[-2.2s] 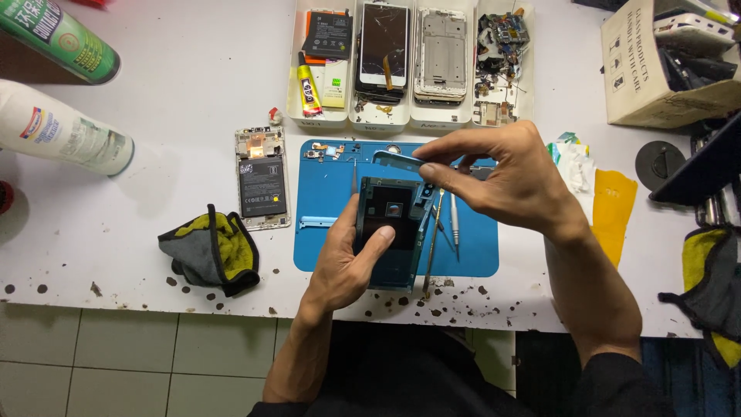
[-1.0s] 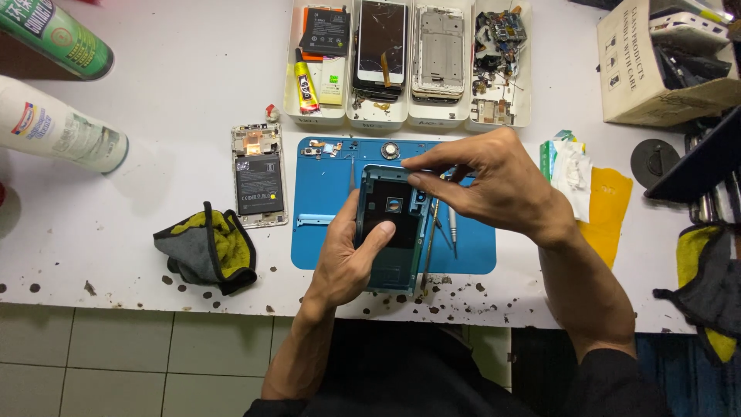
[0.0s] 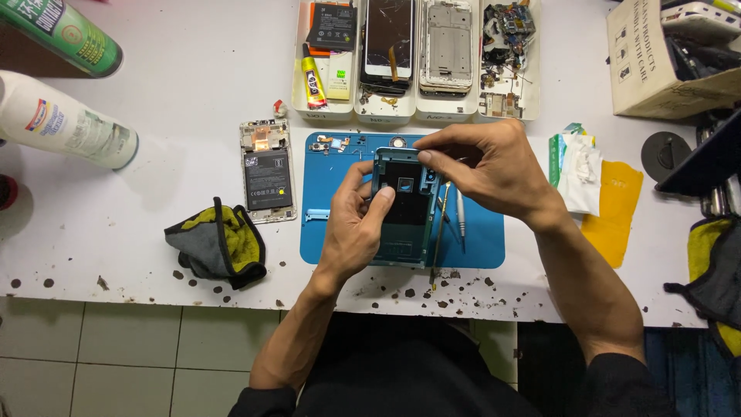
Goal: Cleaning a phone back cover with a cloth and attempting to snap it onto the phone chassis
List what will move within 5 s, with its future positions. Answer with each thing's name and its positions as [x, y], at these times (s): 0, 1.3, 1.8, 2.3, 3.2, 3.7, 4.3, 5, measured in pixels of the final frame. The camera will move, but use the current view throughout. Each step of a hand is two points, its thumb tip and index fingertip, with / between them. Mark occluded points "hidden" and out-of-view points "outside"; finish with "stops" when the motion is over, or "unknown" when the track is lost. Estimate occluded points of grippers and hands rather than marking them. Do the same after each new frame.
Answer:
blue phone back cover: [402, 212] [396, 222] [393, 218] [390, 203] [392, 198] [392, 199] [407, 181] [409, 197]
light blue top end cap strip: [403, 155] [400, 163] [398, 163] [395, 155] [393, 144] [391, 145] [406, 134] [410, 140]
left hand: [390, 189]/[399, 170] [375, 169]/[388, 153] [369, 170]/[382, 159] [377, 182]/[370, 138] [380, 185]/[372, 149] [379, 186]/[372, 150] [402, 191]/[406, 160] [382, 177]/[401, 166]
right hand: [423, 155]/[414, 146] [425, 167]/[412, 148] [414, 182]/[407, 161] [421, 180]/[412, 144] [419, 198]/[421, 185] [423, 194]/[419, 178] [421, 197]/[421, 176] [439, 166]/[436, 151]

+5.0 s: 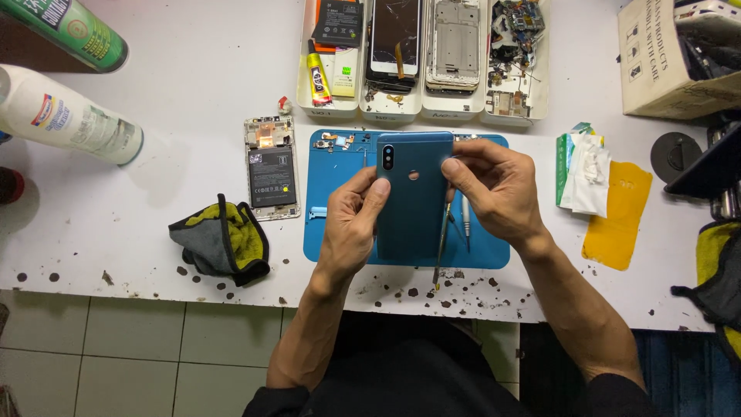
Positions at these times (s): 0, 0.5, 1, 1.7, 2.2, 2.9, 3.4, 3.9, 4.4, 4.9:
blue phone back cover: [413, 196] [413, 197] [414, 197] [415, 193] [407, 196] [283, 189] [292, 175] [350, 155] [378, 159] [382, 162]
light blue top end cap strip: [416, 138] [416, 138] [416, 141] [417, 137] [408, 135] [260, 134] [263, 120] [315, 103] [341, 107] [346, 112]
light blue bottom end cap strip: [318, 212] [318, 212] [318, 212] [318, 212] [318, 212] [341, 210] [361, 196] [438, 235] [427, 230] [426, 227]
left hand: [386, 176]/[406, 164] [387, 173]/[399, 158] [353, 158]/[374, 157] [369, 183]/[339, 126] [413, 208]/[359, 132] [292, 208]/[282, 158] [300, 186]/[286, 139] [357, 170]/[342, 128] [386, 174]/[369, 132] [393, 180]/[377, 139]
right hand: [445, 165]/[442, 150] [444, 166]/[439, 153] [446, 166]/[442, 154] [447, 165]/[445, 141] [437, 165]/[442, 127] [357, 214]/[356, 202] [383, 205]/[380, 195] [451, 231]/[458, 208] [439, 220]/[454, 199] [440, 213]/[456, 197]

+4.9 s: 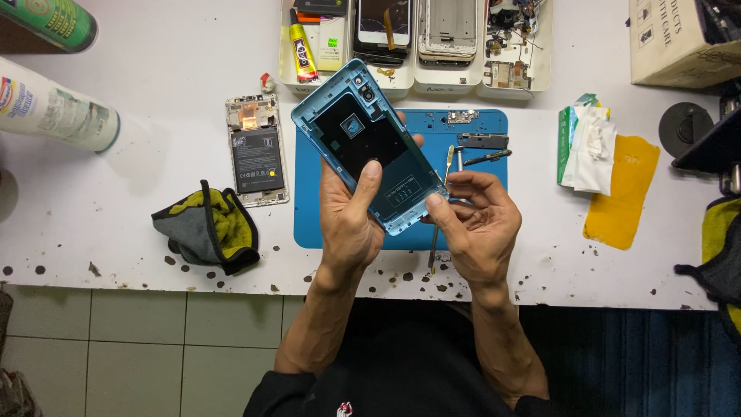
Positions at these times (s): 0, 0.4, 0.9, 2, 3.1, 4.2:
blue phone back cover: [368, 144] [370, 148] [371, 153] [375, 165] [360, 195] [366, 206]
light blue top end cap strip: [326, 88] [326, 94] [321, 104] [309, 130] [281, 181] [285, 175]
light blue bottom end cap strip: [413, 215] [417, 217] [422, 216] [436, 206] [441, 207] [441, 237]
left hand: [381, 163]/[363, 118] [381, 165]/[360, 120] [389, 172]/[352, 123] [387, 182]/[365, 146] [395, 192]/[352, 143] [402, 208]/[370, 161]
right hand: [434, 196]/[450, 179] [431, 199]/[446, 177] [427, 197]/[443, 169] [441, 192]/[446, 182] [448, 215]/[463, 170] [454, 211]/[442, 223]

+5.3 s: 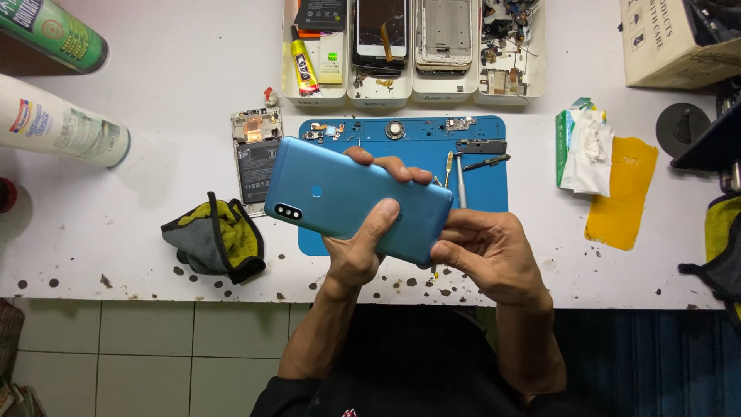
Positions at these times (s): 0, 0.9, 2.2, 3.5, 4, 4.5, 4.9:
blue phone back cover: [359, 202] [353, 203] [404, 163] [413, 148] [425, 147] [407, 147] [402, 157]
light blue top end cap strip: [276, 176] [262, 186] [375, 95] [407, 73] [429, 75] [409, 77] [401, 95]
light blue bottom end cap strip: [439, 229] [437, 226] [439, 224] [427, 225] [420, 222] [406, 217] [403, 220]
left hand: [399, 201]/[369, 157] [398, 216]/[371, 162] [407, 201]/[396, 145] [396, 227]/[367, 146] [392, 219]/[373, 153] [376, 213]/[363, 148] [375, 213]/[366, 159]
right hand: [434, 251]/[427, 227] [428, 229]/[414, 223] [427, 232]/[424, 221] [472, 224]/[472, 182] [448, 216]/[453, 213] [432, 209]/[435, 192] [427, 211]/[431, 196]

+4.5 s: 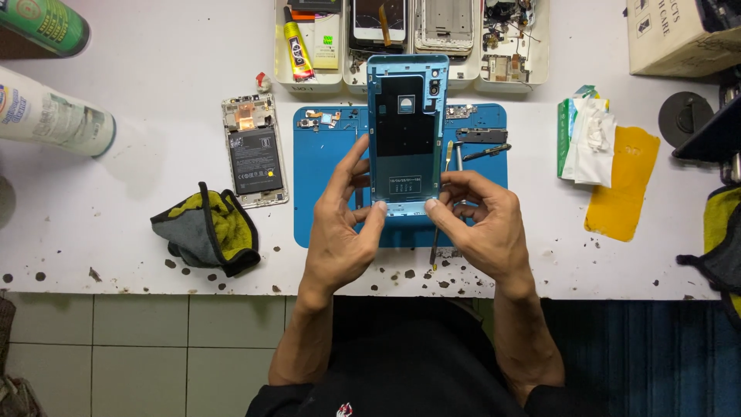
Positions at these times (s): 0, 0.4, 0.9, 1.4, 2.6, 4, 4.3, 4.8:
blue phone back cover: [406, 137] [400, 147] [396, 168] [394, 182] stops
light blue top end cap strip: [409, 63] [400, 82] [394, 113] [393, 131] stops
light blue bottom end cap strip: [405, 210] [402, 212] [397, 223] [395, 233] stops
left hand: [374, 206]/[361, 138] [373, 205]/[363, 149] [372, 216]/[365, 170] [372, 223]/[364, 180] [370, 248]/[369, 234] [384, 240]/[384, 235] [383, 238]/[384, 235] [362, 238]/[371, 241]
right hand: [432, 202]/[435, 183] [426, 203]/[430, 188] [420, 215]/[427, 197] [415, 223]/[423, 212] [423, 249]/[424, 239] [424, 245]/[424, 211] [421, 240]/[417, 234] [420, 239]/[418, 238]

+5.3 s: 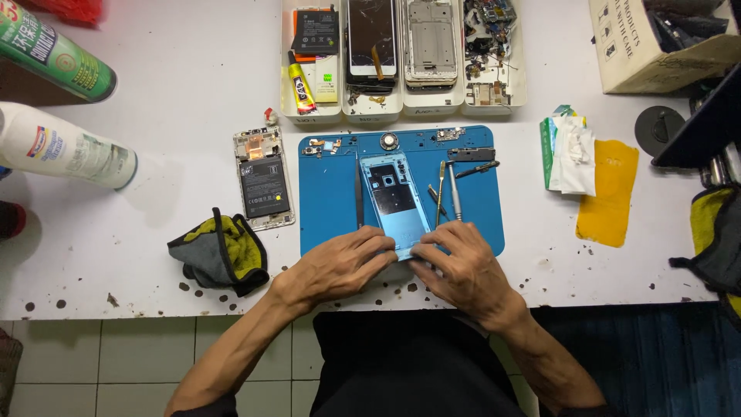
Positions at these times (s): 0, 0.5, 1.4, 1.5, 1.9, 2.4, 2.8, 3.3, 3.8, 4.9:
blue phone back cover: [395, 205] [423, 191] [401, 167] [402, 168] [403, 169] [402, 169] [407, 178] [430, 165] [418, 172] [396, 204]
light blue top end cap strip: [382, 160] [371, 163] [370, 114] [376, 112] [388, 106] [392, 105] [400, 116] [435, 101] [420, 110] [390, 161]
light blue bottom end cap strip: [406, 253] [475, 211] [431, 238] [427, 240] [418, 243] [416, 243] [412, 247] [419, 237] [413, 241] hidden
left hand: [388, 256]/[391, 256] [405, 218]/[358, 178] [395, 223]/[361, 176] [395, 223]/[363, 174] [387, 219]/[364, 167] [385, 222]/[366, 170] [385, 226]/[369, 174] [384, 230]/[384, 205] [380, 234]/[380, 212] [373, 204]/[372, 185]
right hand: [410, 259]/[416, 255] [469, 208]/[466, 212] [433, 233]/[433, 232] [430, 234]/[431, 234] [423, 246]/[427, 241] [447, 230]/[429, 228] [446, 233]/[440, 220] [450, 228]/[447, 213] [446, 232]/[442, 219] [384, 261]/[384, 256]

